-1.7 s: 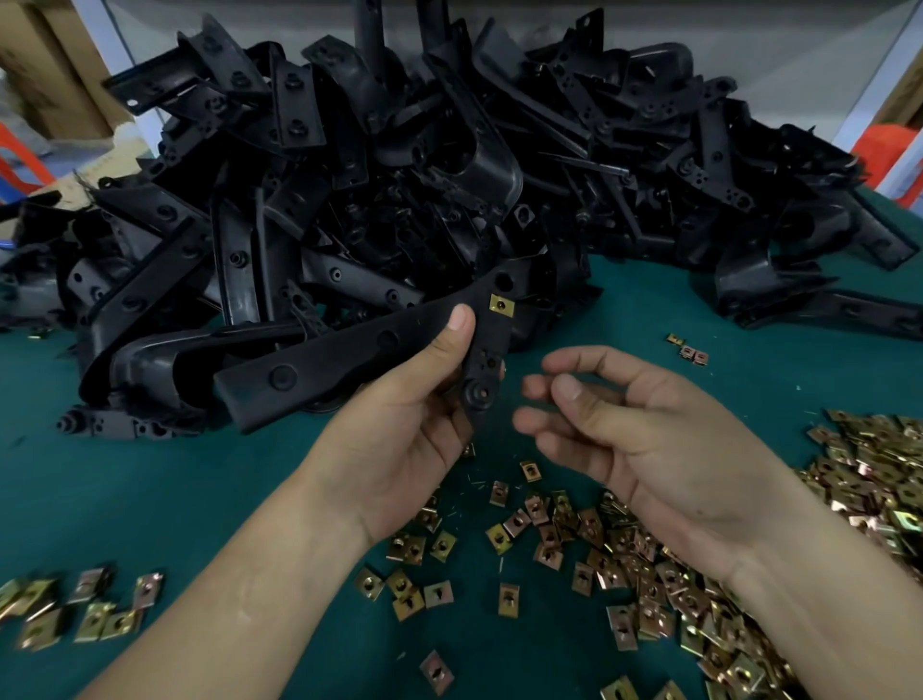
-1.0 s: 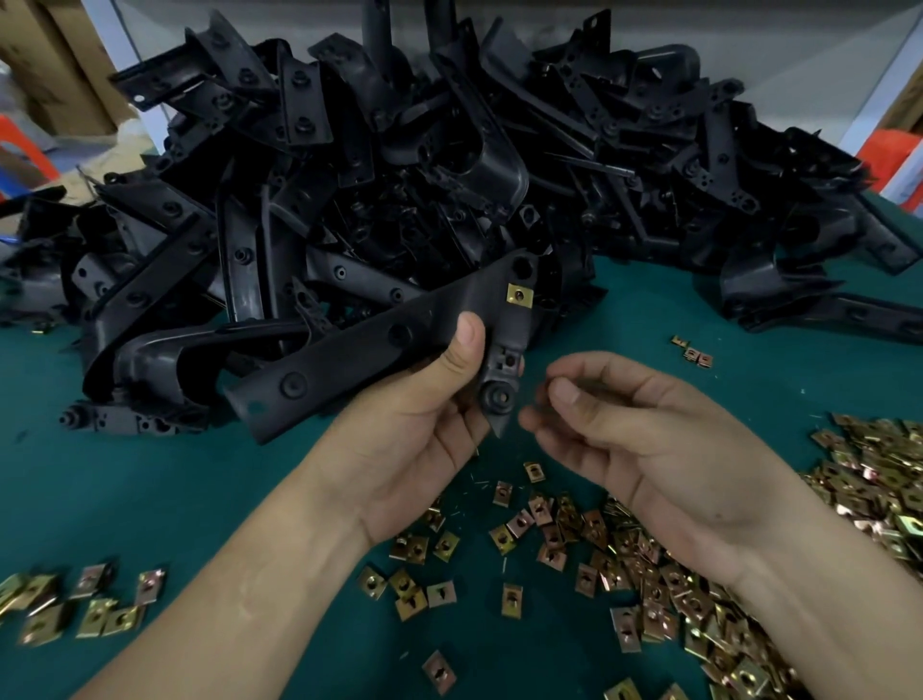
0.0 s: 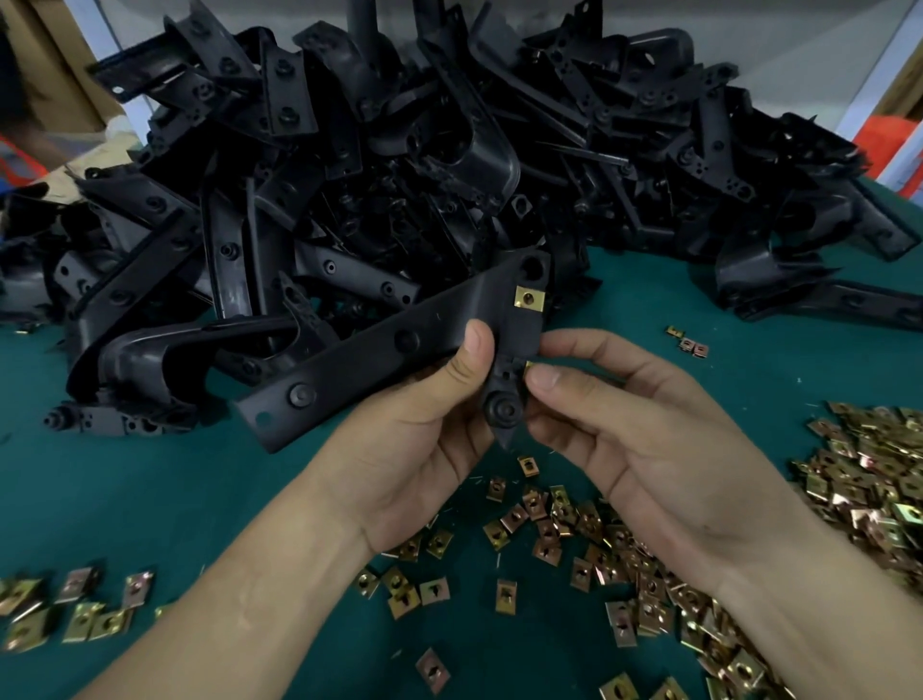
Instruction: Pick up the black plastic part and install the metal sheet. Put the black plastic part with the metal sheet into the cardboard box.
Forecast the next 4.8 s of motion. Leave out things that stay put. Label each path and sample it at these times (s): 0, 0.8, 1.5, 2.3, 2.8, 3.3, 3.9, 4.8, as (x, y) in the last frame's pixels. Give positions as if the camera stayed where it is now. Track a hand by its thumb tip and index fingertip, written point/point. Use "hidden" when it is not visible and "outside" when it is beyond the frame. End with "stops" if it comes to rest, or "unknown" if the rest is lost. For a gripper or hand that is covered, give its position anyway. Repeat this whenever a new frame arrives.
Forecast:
black plastic bracket: (415, 339) (430, 341) (768, 287) hidden outside hidden hidden hidden
black plastic bracket: hidden hidden hidden hidden hidden hidden (453, 348) (451, 323)
brass metal clip: (529, 299) (547, 323) outside hidden hidden hidden hidden hidden
left hand: (477, 324)/(527, 323) (519, 344)/(559, 337) (637, 386)/(659, 315) unknown
right hand: (548, 384)/(522, 351) (498, 402)/(528, 319) (828, 358)/(902, 291) unknown

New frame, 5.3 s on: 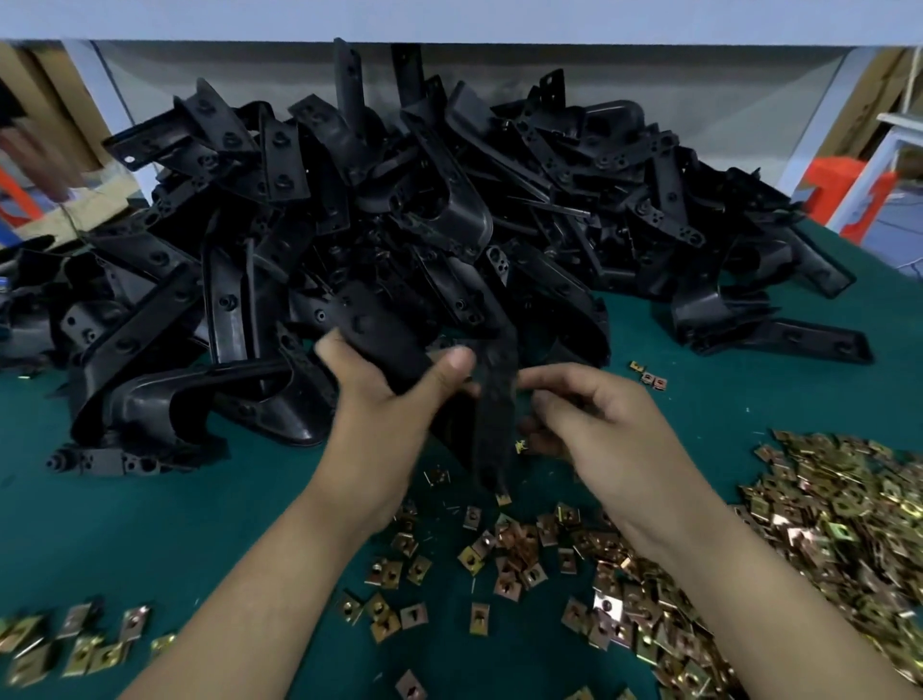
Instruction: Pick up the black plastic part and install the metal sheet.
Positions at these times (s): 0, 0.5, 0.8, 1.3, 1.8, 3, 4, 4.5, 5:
black plastic bracket: (418, 368) (419, 374) (417, 367) (424, 382) (433, 396) (395, 374) (391, 377) (412, 383) (409, 384)
brass metal clip: hidden (525, 377) (532, 372) (521, 376) hidden (483, 358) (480, 354) (507, 369) (510, 368)
brass metal clip: hidden hidden hidden hidden hidden (506, 408) (493, 414) (495, 433) (514, 421)
left hand: (465, 353)/(394, 340) (402, 313)/(455, 319) (480, 375)/(449, 327) (491, 395)/(470, 365) (508, 417)/(485, 401) (460, 374)/(422, 385) (458, 375)/(415, 386) (484, 389)/(433, 399) (485, 385)/(433, 402)
right hand: (534, 394)/(504, 382) (539, 385)/(519, 370) (549, 373)/(526, 369) (540, 381)/(512, 370) (529, 398)/(511, 357) (517, 425)/(493, 396) (497, 397)/(497, 440) (499, 411)/(520, 469) (476, 432)/(504, 360)

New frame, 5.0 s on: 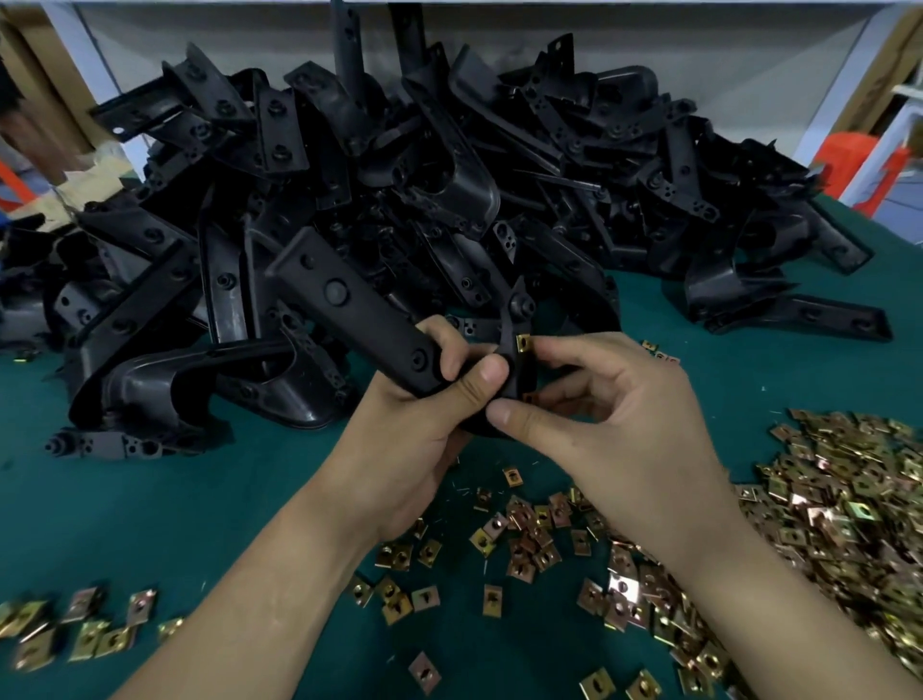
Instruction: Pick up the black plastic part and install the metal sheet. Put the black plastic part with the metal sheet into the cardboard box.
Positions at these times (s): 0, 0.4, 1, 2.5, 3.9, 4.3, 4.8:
black plastic bracket: (418, 361) (428, 340) outside hidden hidden hidden hidden
black plastic bracket: hidden hidden hidden hidden (408, 329) (407, 328) (419, 346)
brass metal clip: (524, 343) (540, 309) outside hidden hidden hidden hidden
brass metal clip: (528, 398) (729, 473) outside hidden hidden hidden hidden
left hand: (497, 361)/(443, 380) (509, 346)/(482, 320) outside (623, 404)/(631, 363) (476, 317)/(460, 296) (488, 340)/(472, 305) (490, 326)/(446, 351)
right hand: (489, 410)/(516, 336) (509, 377)/(526, 309) outside (753, 467)/(823, 337) (569, 522)/(556, 494) (551, 444)/(532, 432) (556, 435)/(526, 415)

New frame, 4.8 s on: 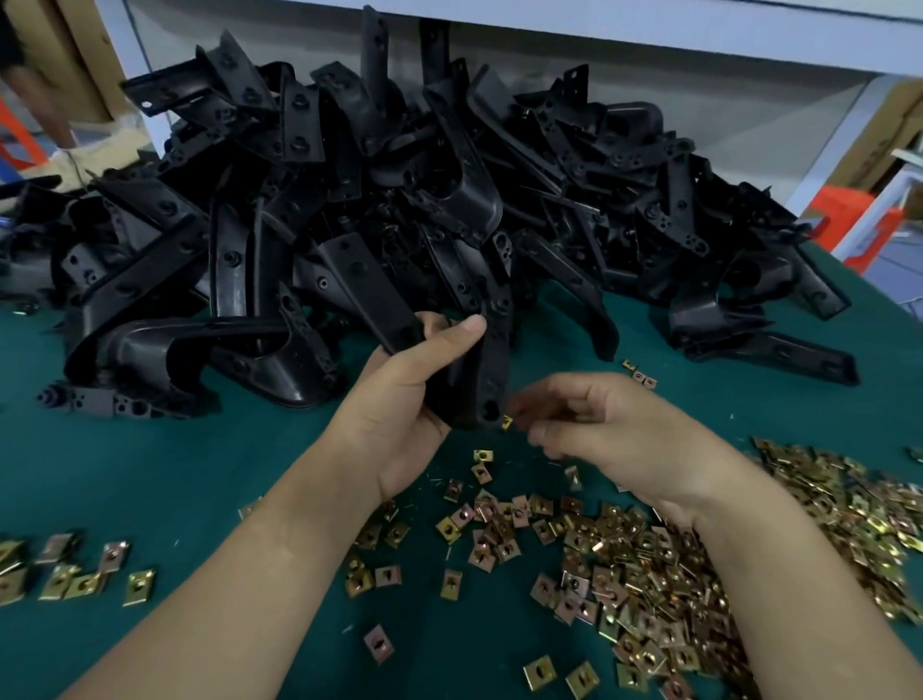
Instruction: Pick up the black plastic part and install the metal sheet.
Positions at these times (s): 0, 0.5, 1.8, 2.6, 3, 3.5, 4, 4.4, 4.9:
black plastic bracket: (410, 338) (404, 340) (419, 343) (422, 345) (426, 352) (426, 353) (429, 358) stops
left hand: (478, 326)/(434, 345) (482, 333)/(427, 345) (485, 333)/(436, 352) (490, 337)/(442, 361) (493, 337)/(449, 361) (493, 336)/(447, 359) (498, 351)/(447, 365) (496, 357)/(470, 356) (502, 363)/(456, 372)
right hand: (530, 438)/(504, 416) (477, 468)/(480, 463) (528, 353)/(511, 379) (538, 337)/(523, 368) (537, 340)/(515, 361) (536, 337)/(514, 355) (529, 349)/(519, 385) (529, 357)/(526, 394) (517, 364)/(506, 386)

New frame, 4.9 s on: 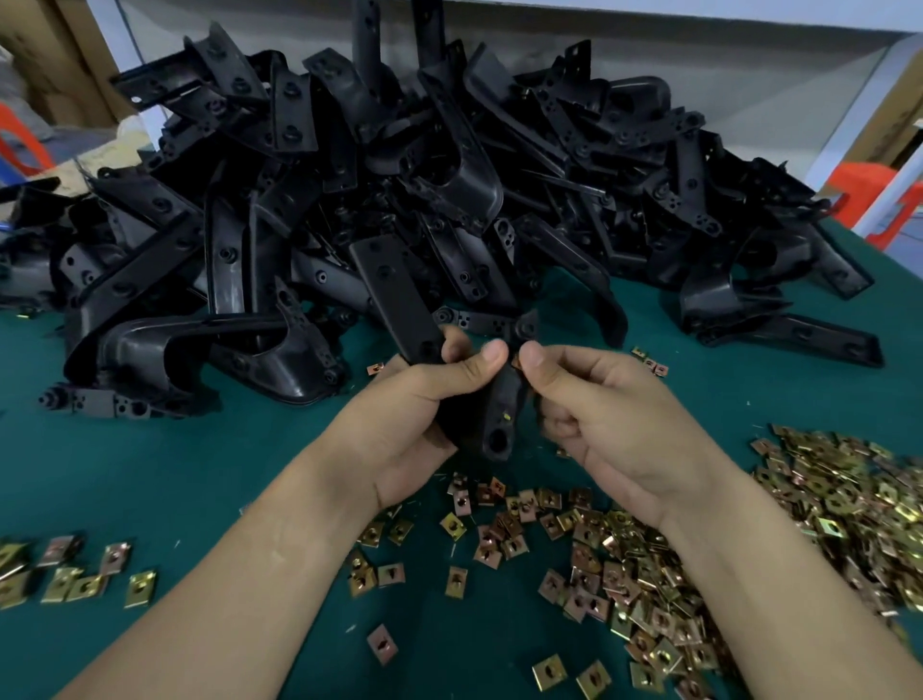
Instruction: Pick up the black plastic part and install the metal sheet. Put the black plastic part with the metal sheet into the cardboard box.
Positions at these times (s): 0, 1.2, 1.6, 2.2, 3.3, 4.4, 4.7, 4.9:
black plastic bracket: (430, 354) (408, 333) (416, 334) (410, 333) (433, 345) outside outside outside
brass metal clip: (518, 361) (490, 303) (502, 307) (490, 296) (527, 321) hidden hidden hidden
brass metal clip: hidden (523, 368) (530, 353) (515, 350) (535, 374) hidden hidden hidden
left hand: (503, 353)/(455, 363) (481, 338)/(441, 328) (491, 346)/(452, 333) (479, 342)/(440, 332) (499, 355)/(463, 353) outside outside outside
right hand: (519, 354)/(508, 377) (530, 369)/(519, 353) (542, 361)/(524, 340) (531, 353)/(516, 338) (497, 381)/(512, 333) unknown

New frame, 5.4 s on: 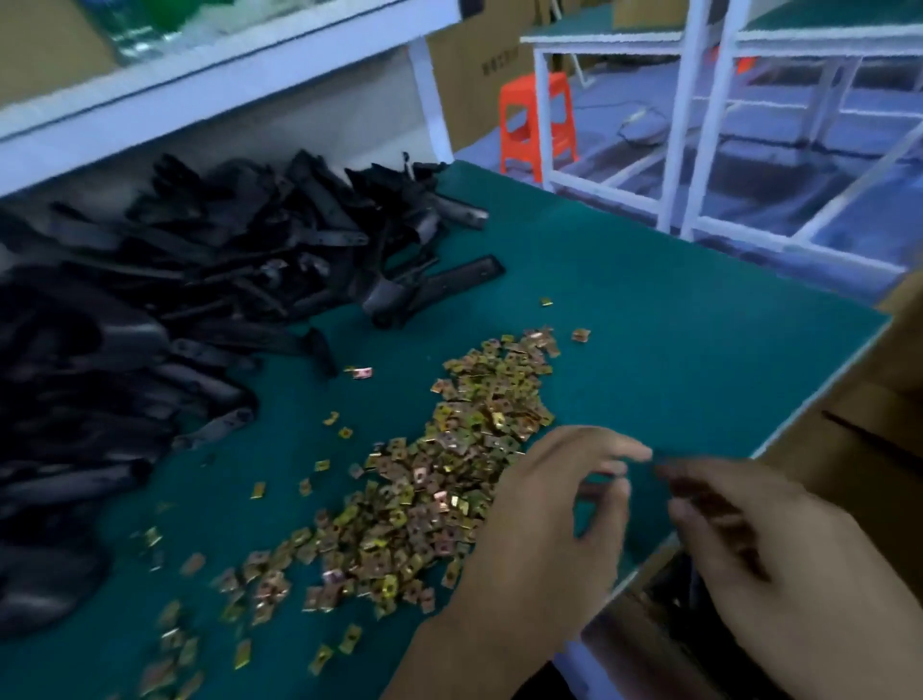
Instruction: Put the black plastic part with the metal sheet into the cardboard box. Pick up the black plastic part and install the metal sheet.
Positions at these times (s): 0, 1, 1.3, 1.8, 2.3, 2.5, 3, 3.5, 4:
black plastic bracket: hidden (209, 432) (196, 398) (60, 480) (142, 553) (121, 556) (99, 583) (108, 590) (122, 586)
brass metal clip: hidden hidden hidden hidden hidden hidden hidden (179, 474) (157, 481)
left hand: (616, 472)/(647, 451) (107, 501)/(108, 473) (78, 504)/(82, 477) (62, 483)/(159, 453) (121, 530)/(128, 467) (108, 513)/(133, 475) (113, 495)/(121, 463) (128, 505)/(137, 471) (145, 504)/(145, 471)
right hand: (660, 532)/(642, 492) (216, 456)/(204, 418) (235, 430)/(209, 411) (154, 410)/(108, 443) (287, 543)/(289, 512) (300, 539)/(289, 528) (243, 484)/(226, 493) (187, 481)/(182, 469) (166, 480)/(157, 480)

